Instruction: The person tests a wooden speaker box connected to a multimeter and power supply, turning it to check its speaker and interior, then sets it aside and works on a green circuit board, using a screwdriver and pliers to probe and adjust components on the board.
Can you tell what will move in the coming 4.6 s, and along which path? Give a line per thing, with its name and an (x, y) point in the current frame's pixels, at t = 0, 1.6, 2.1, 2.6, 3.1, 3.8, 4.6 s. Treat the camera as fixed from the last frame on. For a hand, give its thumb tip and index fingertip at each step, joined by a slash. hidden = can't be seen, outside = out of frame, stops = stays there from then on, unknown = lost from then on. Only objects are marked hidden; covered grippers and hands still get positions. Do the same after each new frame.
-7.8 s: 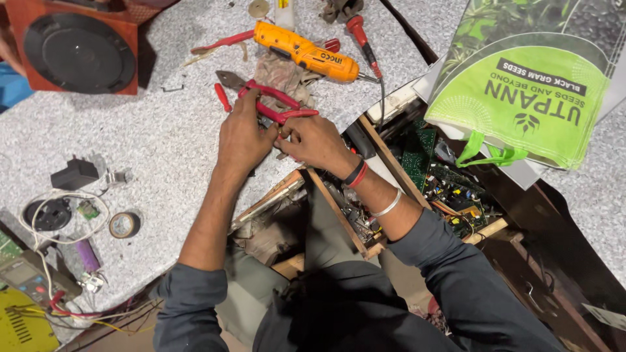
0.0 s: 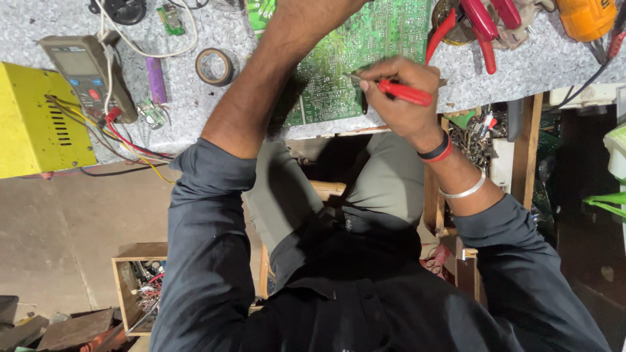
green circuit board: hidden hidden hidden (344, 35) (345, 42) (338, 50) (335, 52)
small red-handled screwdriver: (393, 89) (404, 104) (428, 90) (425, 91) (410, 96) (412, 101) (413, 105)
right hand: (364, 80)/(370, 75) (379, 85)/(377, 70) (409, 65)/(399, 70) (401, 66)/(395, 73) (387, 73)/(385, 78) (396, 84)/(390, 88) (397, 93)/(394, 94)

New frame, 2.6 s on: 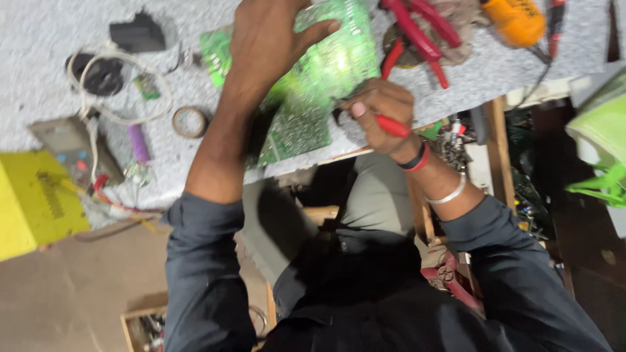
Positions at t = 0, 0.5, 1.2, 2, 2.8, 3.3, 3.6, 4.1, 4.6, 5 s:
green circuit board: (301, 80) (302, 86) (298, 94) stops
small red-handled screwdriver: (381, 120) (368, 127) (370, 132) (371, 135) (370, 136) (374, 138) (374, 139) (372, 139) (367, 138) (365, 138)
left hand: (332, 27)/(309, 4) (340, 38)/(307, 22) (334, 42)/(303, 21) (328, 42)/(300, 25) stops
right hand: (354, 103)/(352, 108) (342, 111)/(342, 114) (351, 120)/(348, 124) (353, 128)/(351, 128) (352, 129)/(349, 127) (358, 131)/(354, 129) (357, 131)/(353, 129) (351, 130)/(350, 128) (346, 128)/(344, 129) (343, 128)/(340, 129)

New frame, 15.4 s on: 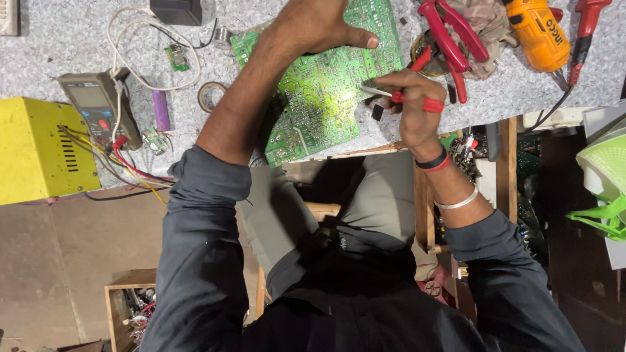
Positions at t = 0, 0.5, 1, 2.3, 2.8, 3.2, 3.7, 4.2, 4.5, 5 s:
right hand: (410, 87)/(378, 82) (385, 98)/(377, 98) (382, 96)/(375, 97) (391, 85)/(379, 90) (386, 87)/(376, 88) stops

